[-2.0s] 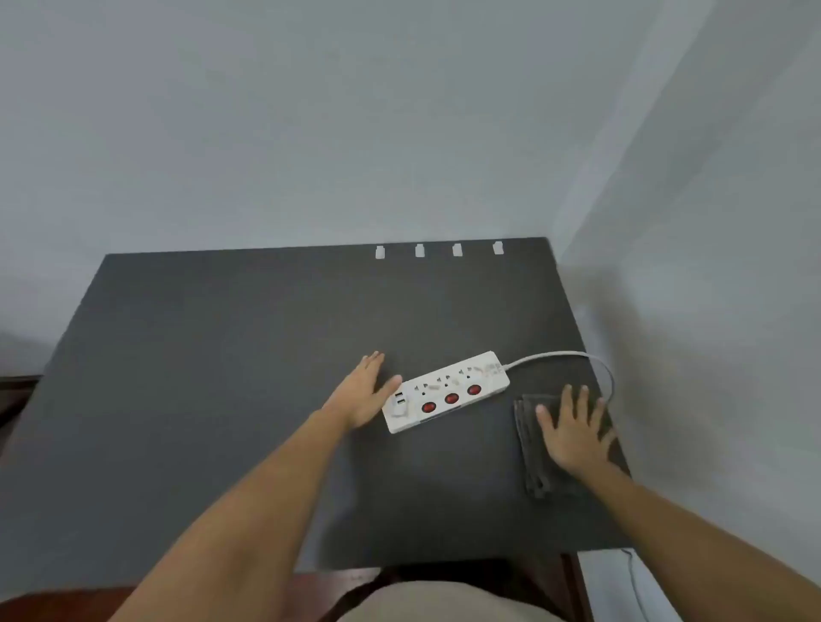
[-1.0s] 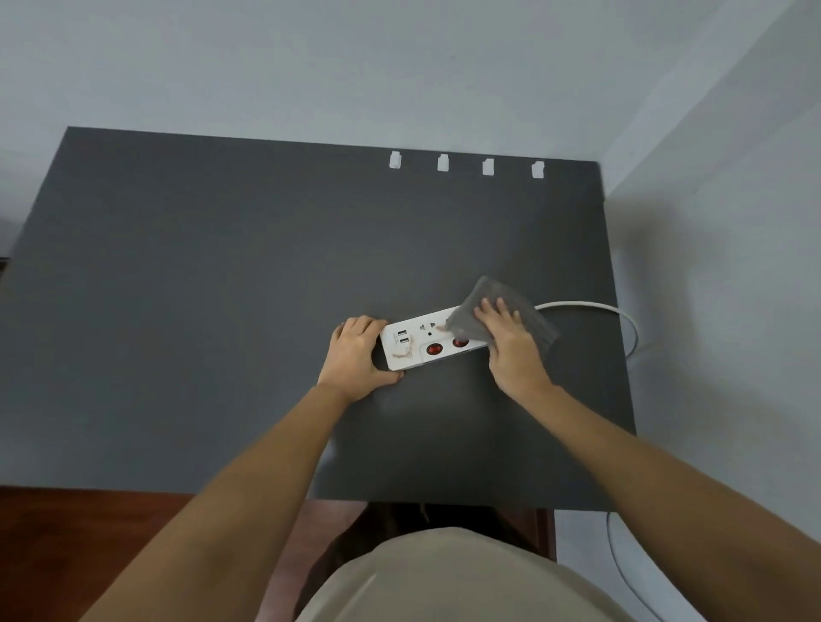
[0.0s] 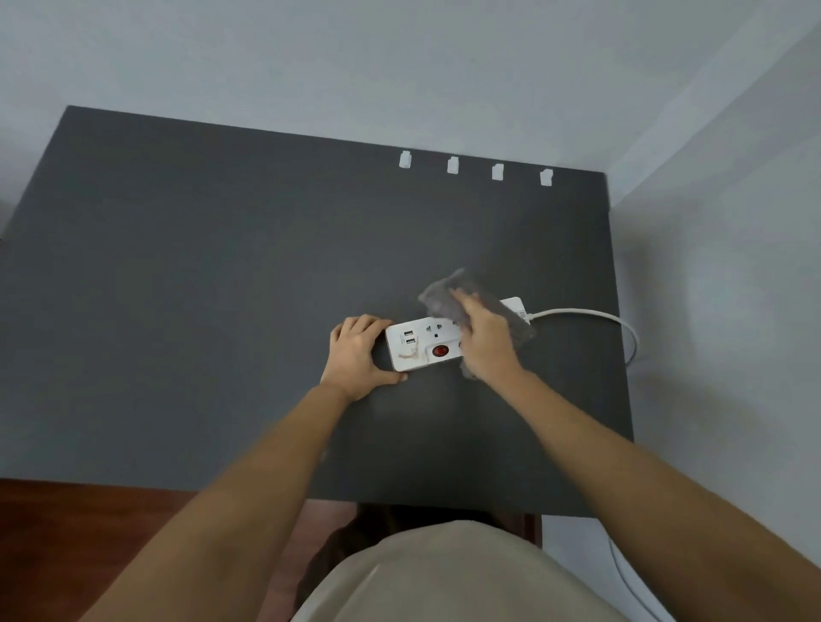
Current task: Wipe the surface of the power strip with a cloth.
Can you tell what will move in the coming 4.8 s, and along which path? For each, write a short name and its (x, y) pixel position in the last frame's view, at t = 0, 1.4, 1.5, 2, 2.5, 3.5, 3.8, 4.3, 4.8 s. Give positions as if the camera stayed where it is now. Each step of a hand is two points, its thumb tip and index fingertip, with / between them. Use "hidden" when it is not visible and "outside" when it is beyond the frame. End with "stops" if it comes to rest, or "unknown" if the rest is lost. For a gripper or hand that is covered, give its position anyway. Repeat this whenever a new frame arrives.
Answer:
white power strip with cable: (452, 335) (470, 324) (464, 331) (463, 333) (465, 331) (480, 323) (491, 319) (506, 280) (483, 272)
gray cloth: (472, 315) (453, 348) (469, 343) (521, 321) (465, 344) (552, 299) (563, 320) (517, 287) (632, 296)
left hand: (406, 377)/(392, 325) (414, 374)/(399, 326) (413, 374)/(399, 325) (413, 374)/(402, 328) (415, 372)/(402, 326) (436, 344)/(432, 320) (453, 328)/(446, 309) (451, 281)/(453, 300) (409, 251)/(418, 260)
right hand: (468, 326)/(455, 291) (462, 375)/(436, 336) (489, 369)/(459, 330) (524, 343)/(515, 296) (472, 374)/(445, 330) (553, 305)/(556, 286) (558, 311)/(559, 301) (495, 316)/(492, 270) (636, 257)/(636, 301)

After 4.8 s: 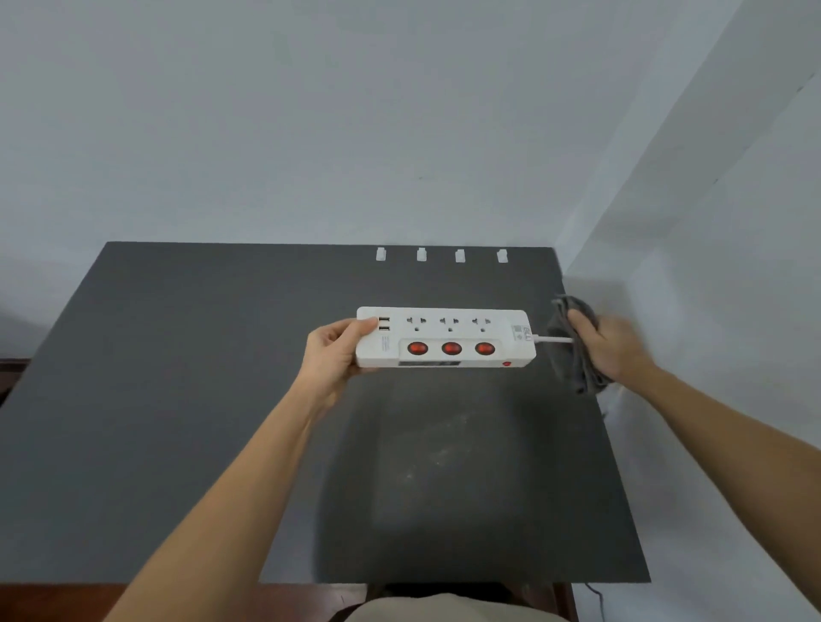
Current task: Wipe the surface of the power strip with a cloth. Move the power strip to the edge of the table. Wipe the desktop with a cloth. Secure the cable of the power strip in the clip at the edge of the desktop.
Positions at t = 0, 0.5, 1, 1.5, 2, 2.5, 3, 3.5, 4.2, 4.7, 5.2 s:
white power strip with cable: (445, 337) (445, 344) (403, 307) (398, 308) (406, 299) (406, 299) (406, 299) (406, 299) (406, 299) (404, 295) (353, 288)
gray cloth: (577, 345) (600, 337) (552, 293) (535, 293) (483, 320) (522, 399) (547, 424) (442, 441) (542, 476) (557, 468) (557, 468)
left hand: (374, 324)/(383, 331) (380, 334)/(389, 340) (351, 291)/(344, 297) (347, 289)/(340, 298) (467, 289)/(470, 299) (493, 371)/(481, 386) (334, 438)/(326, 413) (336, 439)/(327, 410) (336, 431)/(324, 408) (449, 312)/(448, 292) (427, 294)/(433, 282)
right hand: (571, 311)/(583, 350) (601, 302)/(605, 339) (535, 286)/(540, 278) (519, 277)/(528, 274) (493, 307)/(493, 294) (561, 398)/(555, 376) (520, 423)/(540, 391) (407, 439)/(417, 401) (513, 473)/(530, 430) (545, 323)/(546, 297) (483, 298)/(481, 299)

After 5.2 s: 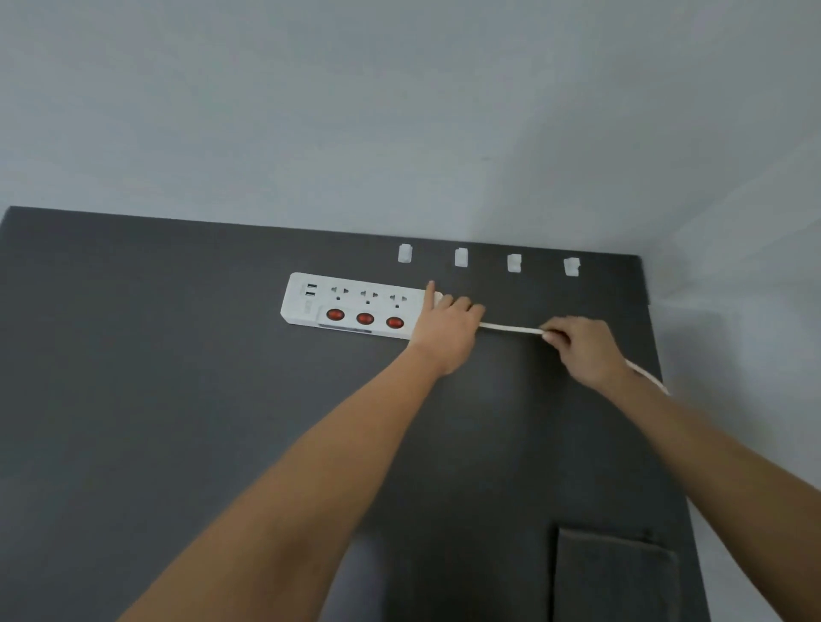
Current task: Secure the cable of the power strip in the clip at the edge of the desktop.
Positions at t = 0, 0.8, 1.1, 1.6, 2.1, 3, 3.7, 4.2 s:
white power strip with cable: (366, 307) (222, 268) (223, 268) (228, 263) stops
left hand: (469, 324)/(477, 304) (385, 261)/(365, 264) (385, 259)/(364, 263) (389, 254)/(367, 258) (406, 260)/(406, 241) (450, 248)/(449, 240) (501, 250)/(496, 249) (560, 264)/(553, 261)
right hand: (547, 336)/(542, 335) (406, 267)/(411, 259) (402, 252)/(405, 249) (406, 244)/(411, 254) (446, 254)/(446, 246) (481, 247)/(484, 253) (513, 254)/(517, 260) (577, 260)/(576, 257)

